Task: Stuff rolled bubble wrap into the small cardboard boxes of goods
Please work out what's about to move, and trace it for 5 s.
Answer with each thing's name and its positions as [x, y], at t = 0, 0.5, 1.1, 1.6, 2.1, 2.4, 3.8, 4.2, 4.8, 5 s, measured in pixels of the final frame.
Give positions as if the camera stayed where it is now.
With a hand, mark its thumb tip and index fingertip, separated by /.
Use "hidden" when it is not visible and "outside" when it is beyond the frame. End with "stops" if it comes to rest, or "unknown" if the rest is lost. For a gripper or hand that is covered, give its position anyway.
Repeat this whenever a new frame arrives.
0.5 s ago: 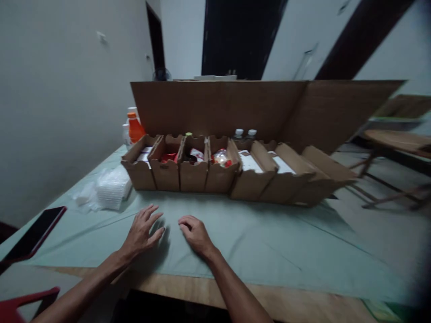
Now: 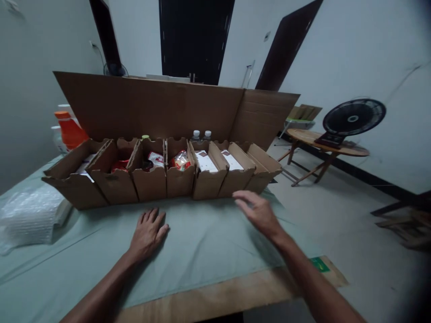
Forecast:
wide bubble wrap sheet: [32, 215] [32, 215] [32, 215] [32, 215] [32, 215] [32, 215] [32, 215] [28, 203] [83, 236] [130, 277]
small cardboard box of red and pink snack packets: [260, 170] [265, 179] [235, 212] [244, 211] [244, 208] [238, 200] [230, 200] stops
left hand: [166, 226]/[165, 216] [166, 225]/[165, 215] [164, 225]/[164, 216] [213, 248]/[202, 214] [203, 237]/[201, 214] [201, 234]/[203, 217] [126, 307]/[137, 288] [52, 217]/[33, 197] [25, 262]/[62, 242] [87, 296]/[120, 274]
right hand: [238, 201]/[232, 198] [270, 180]/[280, 185] [247, 169]/[244, 177] [279, 217]/[263, 215] [256, 226]/[253, 219] [261, 223]/[262, 221] unknown

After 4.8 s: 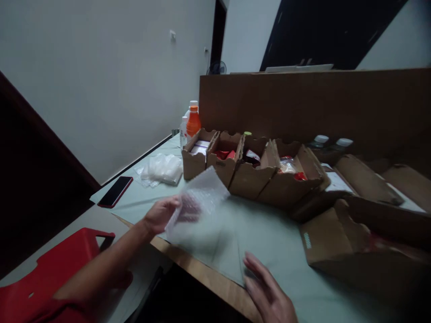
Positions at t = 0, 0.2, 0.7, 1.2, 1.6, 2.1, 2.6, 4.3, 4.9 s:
wide bubble wrap sheet: [197, 203] [227, 257] [246, 262] [246, 252] [246, 254] [247, 261] [245, 264] hidden [411, 280]
small cardboard box of red and pink snack packets: [367, 247] [367, 247] [367, 247] [367, 247] [367, 247] [367, 247] [367, 247] outside outside
left hand: [181, 203]/[194, 201] [211, 250]/[228, 251] [241, 285]/[231, 252] [226, 271]/[231, 250] [227, 254]/[232, 242] [228, 266]/[239, 261] [232, 273]/[245, 265] [390, 284]/[405, 292] [362, 262]/[395, 262]
right hand: [246, 275]/[239, 252] [257, 254]/[244, 241] [272, 242]/[276, 231] [253, 280]/[245, 268] [263, 282]/[261, 266] [258, 280]/[248, 274] [256, 285]/[248, 275] unknown

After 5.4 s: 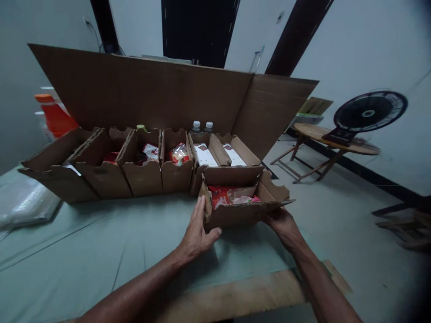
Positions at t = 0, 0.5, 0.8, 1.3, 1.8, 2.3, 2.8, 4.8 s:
small cardboard box of red and pink snack packets: [241, 199] [214, 192] [173, 198] [248, 225] [290, 242] [288, 203] [268, 168] [255, 166]
small cardboard box holding a white carton: [238, 153] [238, 153] [238, 153] [238, 153] [238, 153] [238, 153] [238, 153] [184, 216]
left hand: [218, 231]/[205, 198] [173, 227]/[171, 203] [133, 240]/[135, 219] [224, 295]/[207, 237] outside/[281, 301] [208, 261]/[218, 246] [209, 260]/[219, 248] [149, 242]/[147, 226]
right hand: [257, 214]/[259, 206] [230, 223]/[232, 218] [197, 227]/[202, 221] [276, 236]/[278, 216] [322, 269]/[307, 251] [278, 230]/[281, 224] [263, 190]/[264, 186] [215, 197]/[210, 195]

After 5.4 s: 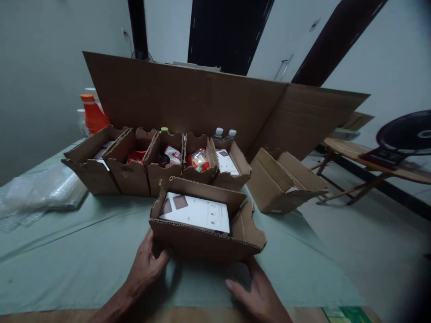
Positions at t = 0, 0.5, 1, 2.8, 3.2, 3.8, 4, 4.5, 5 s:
small cardboard box holding a white carton: [203, 223] [217, 202] [215, 200] [208, 202] stops
long bubble wrap strip: hidden hidden hidden [49, 196] [117, 240] [161, 262] [179, 275] [168, 262] [164, 265]
left hand: [168, 245]/[168, 223] [176, 241]/[173, 213] [169, 254]/[170, 221] [37, 203]/[37, 204] [114, 260]/[109, 255] [137, 258]/[135, 231] [136, 259]/[138, 232] [109, 247]/[109, 218] [128, 250]/[135, 234]
right hand: [235, 274]/[234, 245] [229, 235]/[230, 223] [232, 233]/[232, 223] [236, 229]/[235, 228] unknown

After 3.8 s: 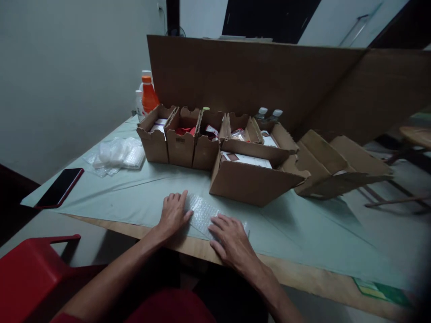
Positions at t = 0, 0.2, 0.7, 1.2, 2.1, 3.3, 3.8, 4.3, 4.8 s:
long bubble wrap strip: [209, 216] [223, 228] [218, 214] [213, 217] [216, 217] [184, 199] [181, 198] [188, 204] [190, 202]
left hand: [188, 211]/[186, 192] [187, 211]/[187, 194] [173, 197]/[170, 178] [185, 202]/[189, 193] [167, 206]/[165, 207] [168, 220]/[174, 204] [166, 224]/[170, 203] [171, 221]/[175, 211] [168, 228]/[179, 221]
right hand: [215, 238]/[212, 230] [248, 251]/[247, 242] [280, 242]/[272, 238] [245, 230]/[236, 220] [257, 223]/[259, 227] [199, 245]/[200, 225] [190, 229]/[180, 226] [194, 231]/[189, 222] [193, 235]/[188, 222]

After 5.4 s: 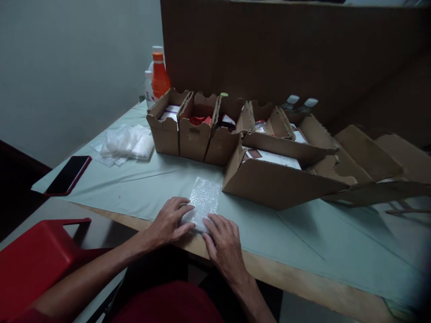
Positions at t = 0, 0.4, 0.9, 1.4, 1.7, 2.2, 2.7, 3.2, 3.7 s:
long bubble wrap strip: [203, 205] [202, 210] [198, 215] [215, 242] [248, 232] [326, 168] hidden hidden hidden
left hand: [190, 222]/[196, 210] [192, 211]/[195, 200] [198, 223]/[201, 214] [210, 256]/[215, 242] [224, 226]/[227, 220] [223, 194]/[226, 194] [221, 194]/[227, 194] [222, 195]/[227, 195] [220, 186]/[224, 178]
right hand: [207, 232]/[202, 221] [207, 229]/[204, 216] [205, 222]/[203, 214] [223, 238]/[221, 232] [274, 236]/[269, 230] [340, 162]/[345, 157] [310, 168]/[305, 172] unknown

